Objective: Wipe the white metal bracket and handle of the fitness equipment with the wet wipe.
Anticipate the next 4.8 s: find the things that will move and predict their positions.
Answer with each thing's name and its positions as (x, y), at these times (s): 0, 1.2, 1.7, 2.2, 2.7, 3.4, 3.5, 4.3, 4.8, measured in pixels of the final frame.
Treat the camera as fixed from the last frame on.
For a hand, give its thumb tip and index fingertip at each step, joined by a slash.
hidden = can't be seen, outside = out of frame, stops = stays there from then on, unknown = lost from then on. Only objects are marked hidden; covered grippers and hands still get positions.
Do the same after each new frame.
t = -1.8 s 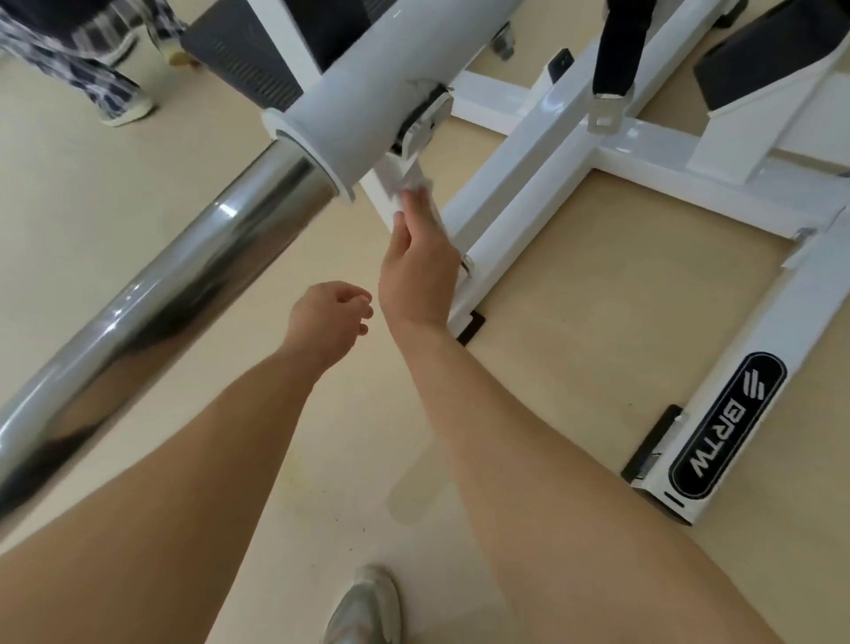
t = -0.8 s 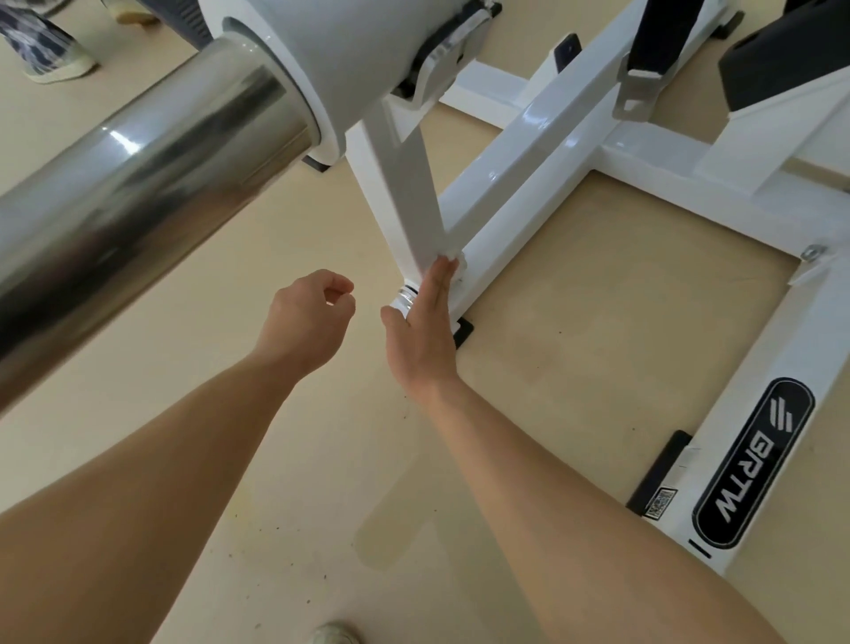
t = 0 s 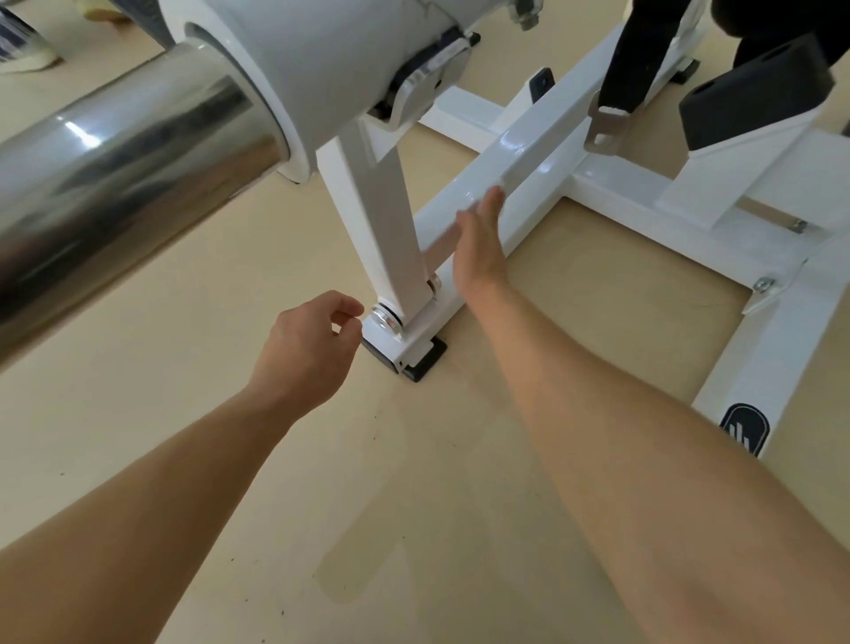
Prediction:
white wet wipe: (489, 198) (516, 173) (570, 231) (705, 194) (703, 180) (716, 98) (733, 76) outside outside
black strap with metal buckle: (637, 60) (637, 60) (637, 60) (637, 60) outside outside outside outside outside
left hand: (348, 316)/(360, 308) (447, 284)/(461, 284) (502, 254)/(504, 253) (645, 178)/(637, 169) (637, 138)/(641, 142) (682, 67)/(629, 60) (682, 81)/(641, 71) outside outside
right hand: (465, 218)/(496, 192) (502, 180)/(516, 161) (585, 215)/(571, 210) (735, 169)/(716, 162) (727, 164)/(712, 159) (740, 82)/(722, 84) (759, 62)/(736, 65) outside outside

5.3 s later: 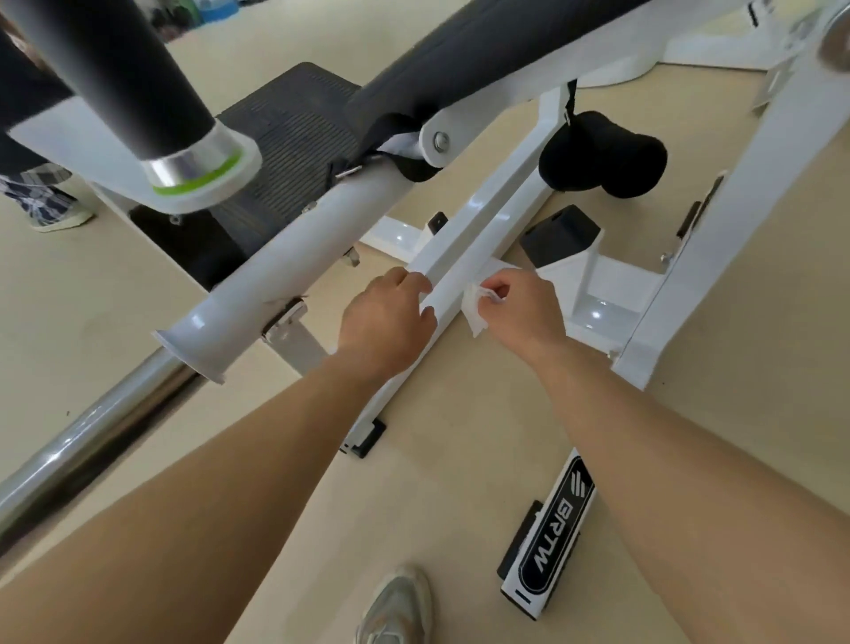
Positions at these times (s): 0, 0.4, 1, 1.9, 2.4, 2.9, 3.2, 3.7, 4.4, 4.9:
white wet wipe: (474, 307) (442, 318) (471, 239) (475, 232) (432, 286) (586, 390) (627, 401) (635, 359) (688, 306) (761, 175)
left hand: (428, 301)/(427, 279) (415, 307)/(416, 297) (413, 273)/(415, 264) (407, 276)/(409, 264) (434, 281)/(435, 267) (570, 379)/(578, 376) (627, 389)/(622, 397) (626, 350)/(629, 352) (682, 285)/(680, 283) (740, 160)/(743, 151)
right hand: (485, 293)/(481, 292) (448, 309)/(444, 302) (451, 250)/(463, 232) (458, 248)/(462, 227) (436, 283)/(434, 280) (604, 396)/(586, 384) (632, 415)/(624, 404) (643, 381)/(642, 364) (715, 308)/(710, 302) (780, 166)/(788, 169)

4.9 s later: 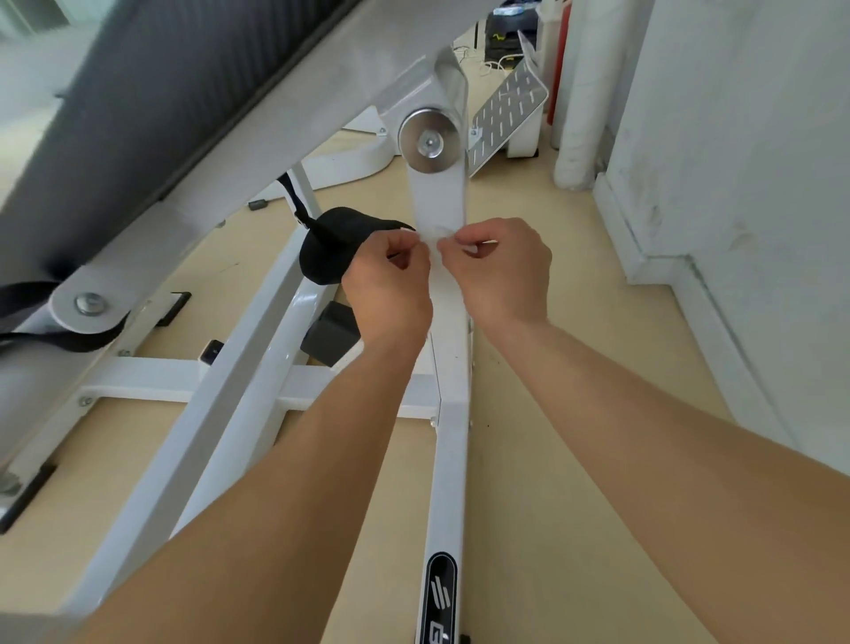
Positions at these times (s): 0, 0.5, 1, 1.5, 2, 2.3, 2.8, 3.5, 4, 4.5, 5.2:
white wet wipe: (436, 252) (440, 201) (440, 203) (443, 287) (445, 298) (444, 277) (448, 365) (453, 405) (386, 415) (359, 379) (373, 393)
left hand: (415, 244)/(414, 236) (422, 182)/(413, 188) (419, 186)/(411, 190) (431, 276)/(424, 277) (436, 275)/(425, 278) (433, 263)/(422, 265) (441, 346)/(428, 356) (448, 394)/(436, 400) (381, 410)/(378, 409) (350, 374)/(351, 377) (362, 387)/(362, 389)
right hand: (444, 242)/(450, 244) (451, 182)/(468, 182) (456, 182)/(475, 202) (458, 278)/(473, 288) (456, 273)/(474, 287) (457, 265)/(474, 279) (461, 349)/(473, 358) (465, 398)/(470, 403) (400, 417)/(377, 407) (406, 412)/(392, 408) (414, 422)/(400, 424)

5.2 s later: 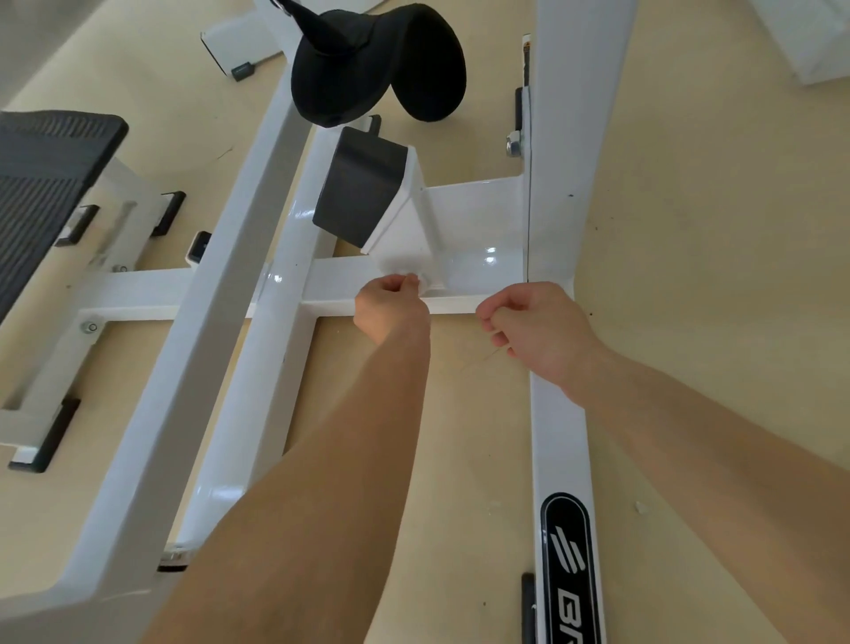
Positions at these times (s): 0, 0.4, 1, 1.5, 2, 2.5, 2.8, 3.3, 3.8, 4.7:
white wet wipe: (426, 281) (412, 272) (469, 208) (460, 216) (503, 196) (473, 229) (484, 290) (468, 277) (504, 262) (508, 308)
left hand: (409, 275)/(410, 278) (395, 267)/(397, 268) (460, 221)/(461, 206) (468, 226)/(451, 205) (489, 261)/(514, 211) (467, 277)/(484, 233) (490, 296)/(487, 276) (461, 304)/(474, 281) (485, 300)/(514, 259) (495, 316)/(497, 319)
right hand: (498, 314)/(476, 318) (523, 322)/(501, 327) (556, 334)/(533, 339) (596, 330)/(573, 333) (597, 337)/(571, 342) (580, 336)/(557, 340) (552, 323)/(530, 330) (535, 350)/(546, 305) (535, 352)/(538, 314) (534, 353)/(538, 316)

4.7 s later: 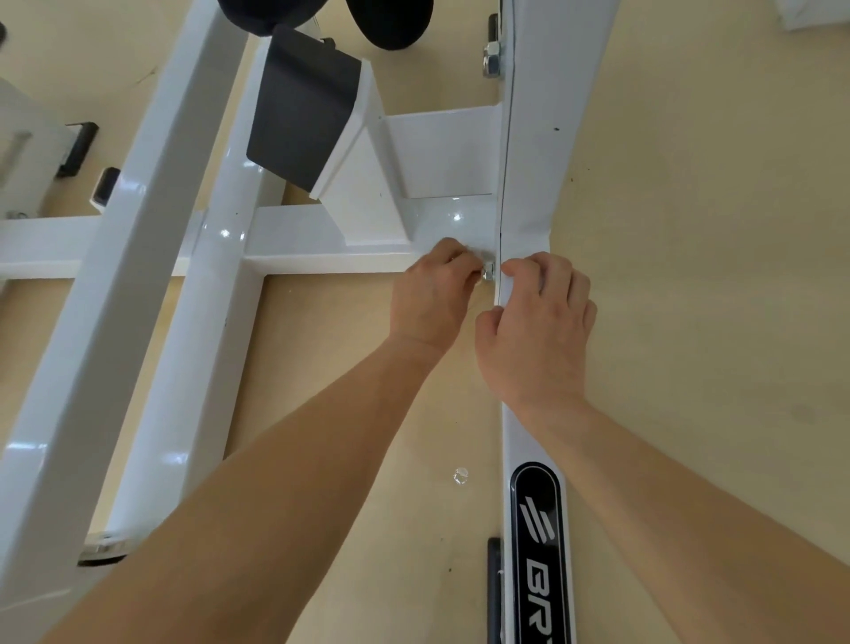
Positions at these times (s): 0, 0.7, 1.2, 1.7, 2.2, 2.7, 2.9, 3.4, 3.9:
white wet wipe: (478, 266) (470, 224) (358, 269) (305, 271) (281, 267) (297, 208) (307, 203) (288, 207) (408, 302)
left hand: (464, 274)/(466, 278) (466, 264)/(466, 266) (346, 257)/(339, 265) (297, 263)/(291, 267) (258, 261)/(267, 257) (305, 250)/(306, 223) (296, 249)/(312, 207) (282, 258)/(298, 219) (396, 323)/(402, 306)
right hand: (505, 315)/(512, 274) (504, 315)/(509, 277) (504, 317)/(511, 276) (503, 315)/(507, 271) (501, 319)/(507, 273) (501, 320)/(507, 273) (502, 321)/(508, 274) (503, 319)/(511, 276) (507, 339)/(495, 264)

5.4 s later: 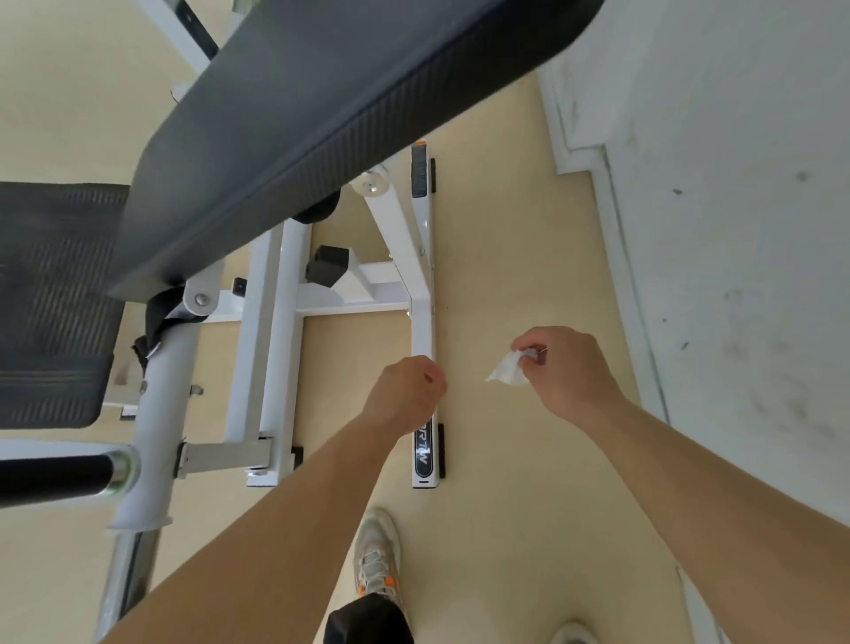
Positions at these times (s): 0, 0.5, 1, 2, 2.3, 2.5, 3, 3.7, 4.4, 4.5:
white wet wipe: (510, 368) (508, 353) hidden hidden hidden hidden outside outside outside outside
left hand: (434, 376)/(442, 380) (386, 381)/(408, 390) unknown
right hand: (534, 355)/(512, 349) (552, 322)/(512, 316) unknown

